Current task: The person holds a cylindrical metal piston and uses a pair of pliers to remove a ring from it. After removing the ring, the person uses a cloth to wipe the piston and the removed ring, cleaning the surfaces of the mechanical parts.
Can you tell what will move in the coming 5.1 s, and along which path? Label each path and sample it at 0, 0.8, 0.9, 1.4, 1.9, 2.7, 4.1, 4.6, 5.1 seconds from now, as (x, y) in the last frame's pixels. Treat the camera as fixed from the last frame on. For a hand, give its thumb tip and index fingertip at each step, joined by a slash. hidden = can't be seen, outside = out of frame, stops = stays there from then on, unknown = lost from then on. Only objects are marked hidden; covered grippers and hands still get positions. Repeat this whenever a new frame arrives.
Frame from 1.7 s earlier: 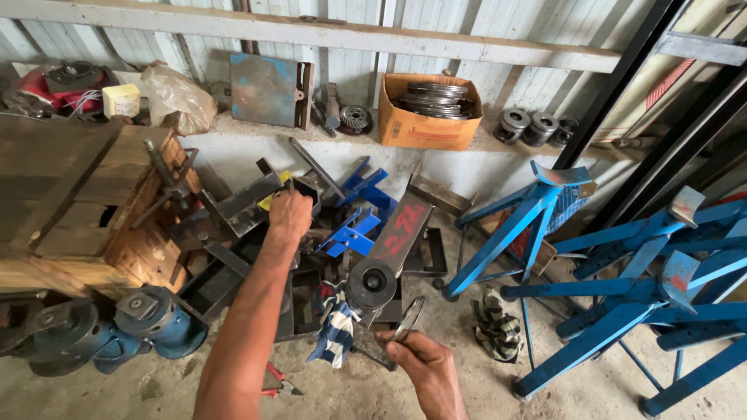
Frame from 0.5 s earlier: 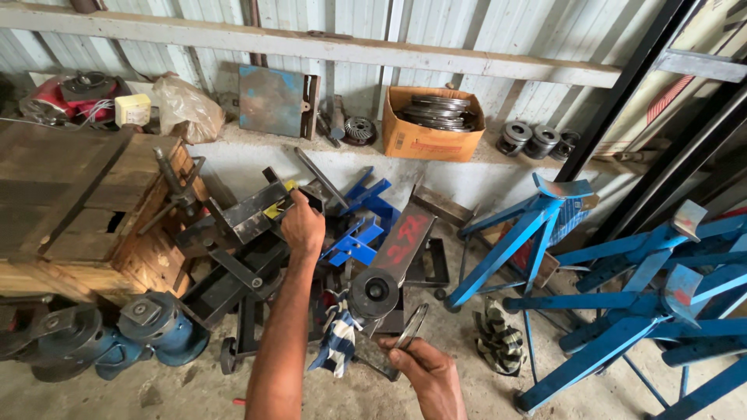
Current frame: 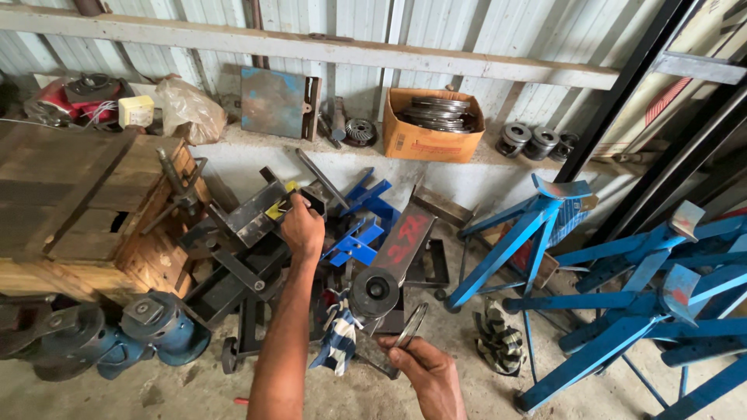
black metal jack cradle with crossbars: (250, 236) (246, 236) (247, 235) (246, 233) (242, 231) (235, 240) (236, 240) (236, 243) (248, 253)
bunch of thin metal piston rings: (412, 325) (412, 322) (412, 323) (411, 324) (413, 323) (405, 325) (386, 329) stops
left hand: (310, 207)/(304, 202) (304, 205)/(296, 201) (303, 205)/(296, 200) (306, 205)/(296, 200) (298, 203)/(286, 202) (276, 204)/(274, 203) (288, 206)/(280, 208) (307, 221)/(295, 202) (319, 262)/(324, 239)
right hand: (394, 351)/(387, 342) (394, 350)/(387, 340) (394, 350)/(387, 341) (394, 350)/(387, 341) (395, 350)/(387, 341) (388, 352)/(381, 344) (367, 360)/(361, 351) (367, 361)/(362, 352) (365, 366)/(359, 355)

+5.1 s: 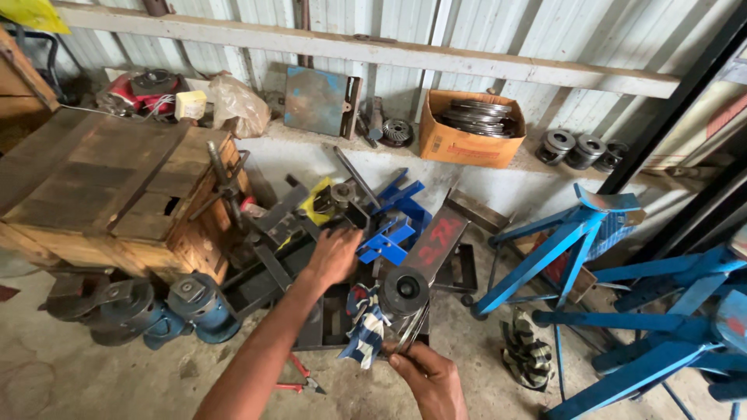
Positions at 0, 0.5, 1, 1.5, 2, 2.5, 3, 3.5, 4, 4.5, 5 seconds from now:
black metal jack cradle with crossbars: (286, 243) (298, 262) (301, 270) (291, 276) (289, 275) (286, 272) (279, 278) (280, 279) (281, 276) (276, 278) (276, 278)
bunch of thin metal piston rings: (412, 327) (409, 336) (407, 335) (390, 339) (414, 288) (401, 293) (396, 299) stops
left hand: (351, 256)/(358, 234) (335, 296)/(358, 278) (327, 316)/(328, 307) (318, 331)/(318, 314) (316, 320)/(314, 307) (314, 321)/(317, 305) (300, 319)/(298, 312) (271, 325)/(265, 331) (258, 323)/(260, 317) (273, 333)/(271, 331) (259, 337)/(264, 329)
right hand: (393, 360)/(388, 349) (391, 365)/(385, 357) (392, 367)/(385, 357) (374, 373)/(368, 362) (410, 320)/(410, 311) (405, 323)/(403, 305) (337, 341)/(341, 322) (308, 363)/(316, 341) (319, 345)/(316, 334) (315, 337)/(314, 332) (312, 337)/(313, 332)

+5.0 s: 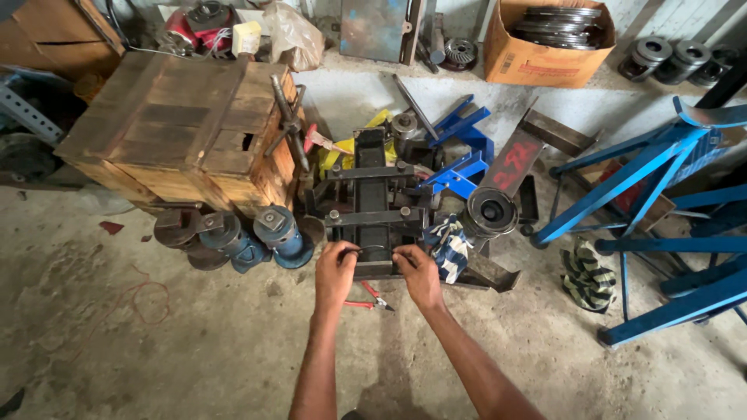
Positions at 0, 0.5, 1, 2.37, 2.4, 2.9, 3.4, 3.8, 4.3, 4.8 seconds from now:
single thin metal piston ring: (373, 251) (372, 258) (373, 263) (409, 246) stops
left hand: (352, 254)/(355, 249) (352, 255)/(352, 251) (355, 247)/(350, 257) (407, 243)/(406, 229) (408, 243)/(406, 229) stops
right hand: (396, 257)/(395, 252) (395, 263)/(396, 259) (398, 264)/(395, 264) (497, 256)/(500, 245) (497, 252)/(500, 240) (485, 241)/(486, 234) (482, 240)/(485, 232) (481, 238)/(484, 231) (482, 234)/(488, 227) (483, 232)/(488, 228)

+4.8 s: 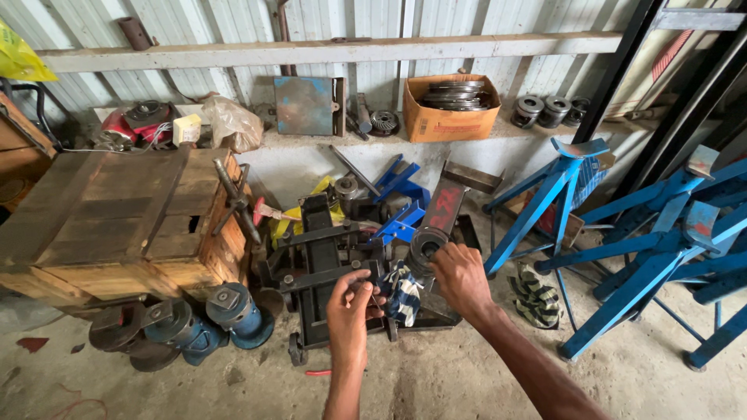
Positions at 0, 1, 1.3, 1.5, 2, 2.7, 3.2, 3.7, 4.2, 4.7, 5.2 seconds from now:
bunch of thin metal piston rings: (430, 250) (441, 242) (429, 252) (428, 251) (428, 252) (408, 298) (425, 279) (428, 273) (429, 273) (433, 272) (431, 253)
single thin metal piston ring: (366, 286) (361, 276) (361, 278) (362, 279) (366, 280) (396, 291) (399, 280) (421, 279) (423, 277) (416, 276) (377, 263)
left hand: (369, 285)/(369, 275) (360, 282)/(367, 281) (359, 283)/(365, 283) (359, 283)/(366, 284) (365, 282)/(371, 284) (394, 289)/(404, 285) (401, 291)/(389, 262) (423, 300)/(425, 291) (430, 302)/(432, 291) (419, 302)/(422, 294) (386, 287)/(386, 279)
right hand: (431, 265)/(435, 260) (437, 280)/(439, 273) (432, 270)/(433, 266) (430, 269)/(431, 264) (429, 271)/(431, 263) (412, 322)/(408, 312) (430, 318)/(425, 306) (433, 315)/(432, 303) (434, 314)/(431, 301) (438, 309)/(437, 296) (444, 267)/(444, 263)

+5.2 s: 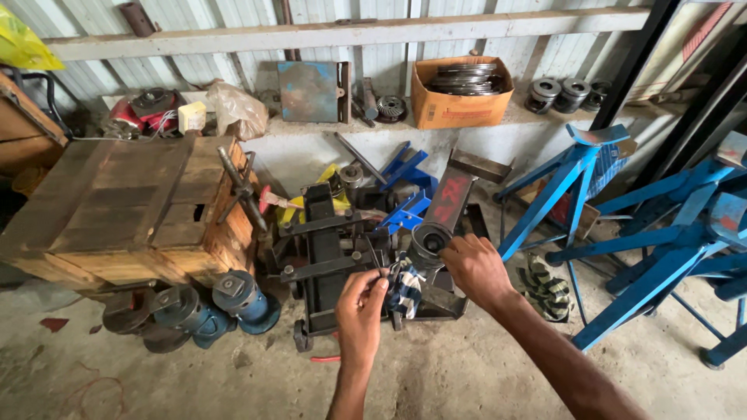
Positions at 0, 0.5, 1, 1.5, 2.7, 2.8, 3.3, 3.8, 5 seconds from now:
single thin metal piston ring: (375, 257) (336, 263) (332, 256) (337, 271) hidden hidden hidden hidden hidden
blue and white striped cloth: (404, 287) (404, 287) (404, 287) (404, 287) (407, 280) (408, 280) (399, 272) (358, 288) (440, 360)
left hand: (384, 281)/(384, 273) (355, 283)/(349, 275) (351, 280)/(349, 269) (359, 286)/(357, 276) (410, 289)/(401, 272) (409, 290)/(401, 271) (398, 271)/(391, 265) (343, 286)/(339, 273) (385, 274)/(435, 247)
right hand: (446, 261)/(446, 257) (440, 270)/(441, 256) (420, 290)/(420, 281) (410, 307)/(407, 286) (434, 279)/(436, 248) (435, 280)/(435, 250) (437, 268)/(441, 245) (436, 266)/(436, 245) (442, 351)/(445, 338)

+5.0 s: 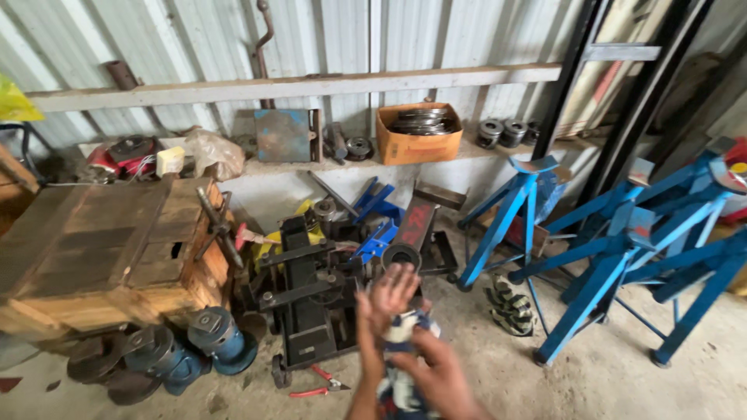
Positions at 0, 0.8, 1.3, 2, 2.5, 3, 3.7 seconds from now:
blue and white striped cloth: (404, 350) (429, 376) (435, 357) (411, 330) (428, 315) (490, 373) outside
left hand: (354, 283)/(396, 256) (415, 326)/(418, 304) (410, 324)/(443, 319) (399, 321)/(428, 303) (454, 343)/(449, 329) (478, 357)/(457, 318) (470, 412)/(460, 393)
right hand: (408, 350)/(410, 339) (424, 318)/(421, 309) (426, 313)/(437, 299) (414, 338)/(420, 323) (461, 328)/(438, 323) (545, 410)/(484, 376) (576, 374)/(520, 343)

